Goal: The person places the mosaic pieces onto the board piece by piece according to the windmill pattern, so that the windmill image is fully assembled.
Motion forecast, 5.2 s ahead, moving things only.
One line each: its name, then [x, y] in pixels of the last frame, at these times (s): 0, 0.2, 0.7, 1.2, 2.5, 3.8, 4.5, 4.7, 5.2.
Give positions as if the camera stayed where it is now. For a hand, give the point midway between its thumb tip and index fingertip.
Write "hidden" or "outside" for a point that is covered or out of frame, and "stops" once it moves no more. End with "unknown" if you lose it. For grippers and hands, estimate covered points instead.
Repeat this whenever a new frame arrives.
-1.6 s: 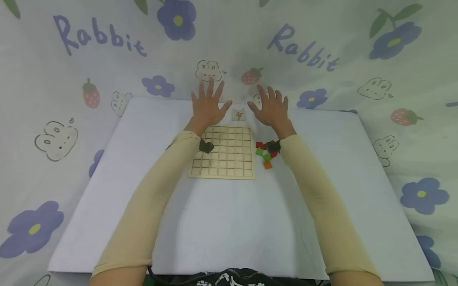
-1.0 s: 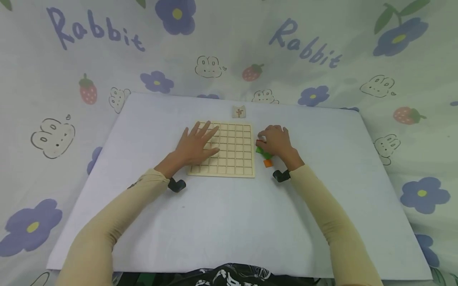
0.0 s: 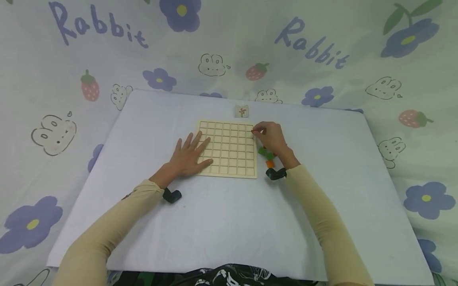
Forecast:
red quarter-circle mosaic piece: [254, 131] [248, 128] [232, 130] [226, 134] stops
right hand: [249, 131] [243, 128] [228, 129] [223, 130] [259, 138] [275, 148] [274, 148] [268, 144] [264, 149]

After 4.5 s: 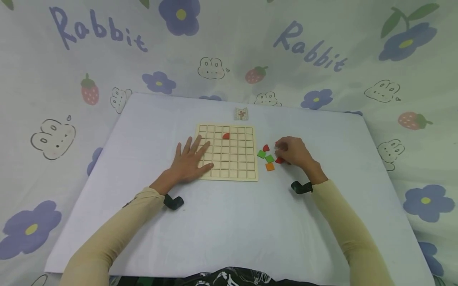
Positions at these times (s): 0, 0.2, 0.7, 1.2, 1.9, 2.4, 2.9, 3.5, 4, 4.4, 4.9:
red quarter-circle mosaic piece: [266, 148] [266, 148] [264, 150] [257, 139] [230, 137] [227, 142] stops
right hand: [273, 150] [267, 147] [264, 151] [251, 140] [228, 138] [223, 141] [221, 137] [222, 137] [256, 142] [277, 148] [284, 149]

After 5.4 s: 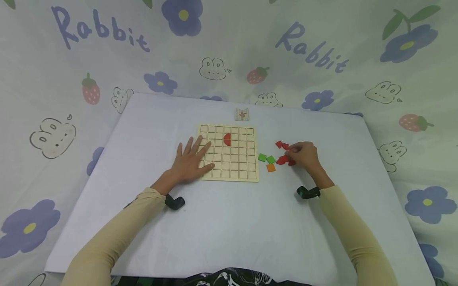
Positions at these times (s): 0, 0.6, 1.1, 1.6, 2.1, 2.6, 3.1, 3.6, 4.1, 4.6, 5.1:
red quarter-circle mosaic piece: [289, 152] [286, 147] [270, 142] [266, 135] [248, 137] [237, 141] [234, 144] stops
right hand: [285, 152] [281, 149] [268, 143] [257, 136] [243, 137] [234, 140] [231, 143] [238, 141] [255, 144] [275, 144] [281, 146]

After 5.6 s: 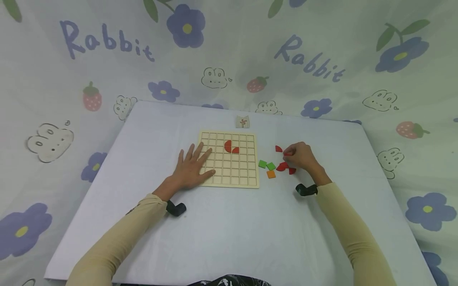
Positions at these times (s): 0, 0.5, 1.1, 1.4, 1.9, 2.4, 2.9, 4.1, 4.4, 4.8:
red quarter-circle mosaic piece: [288, 153] [283, 147] [271, 143] [267, 141] [261, 138] [253, 141] [244, 150] stops
right hand: [282, 156] [278, 149] [266, 143] [260, 140] [257, 137] [248, 142] [240, 150] [255, 157] [264, 165] [268, 170]

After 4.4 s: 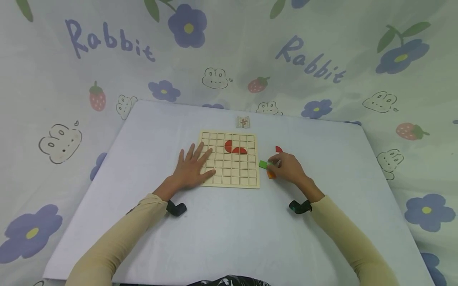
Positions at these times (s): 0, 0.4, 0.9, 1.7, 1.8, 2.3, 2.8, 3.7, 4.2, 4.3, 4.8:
red quarter-circle mosaic piece: hidden hidden hidden [282, 173] [282, 173] [282, 174] [274, 166] [254, 146] [253, 146] [253, 147] [242, 153]
right hand: [265, 166] [268, 170] [267, 173] [278, 173] [277, 175] [277, 179] [268, 168] [251, 146] [251, 144] [249, 144] [239, 149]

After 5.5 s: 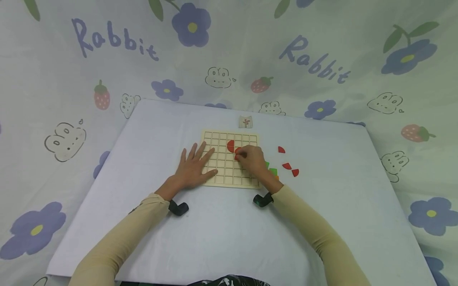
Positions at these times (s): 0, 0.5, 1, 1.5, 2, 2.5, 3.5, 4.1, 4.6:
red quarter-circle mosaic piece: [287, 166] [287, 166] [287, 166] [287, 166] [287, 166] [286, 167] [283, 165] [258, 163] [241, 163]
right hand: [232, 156] [231, 159] [239, 157] [265, 160] [287, 168] [288, 170] [280, 166] [253, 164] [236, 164]

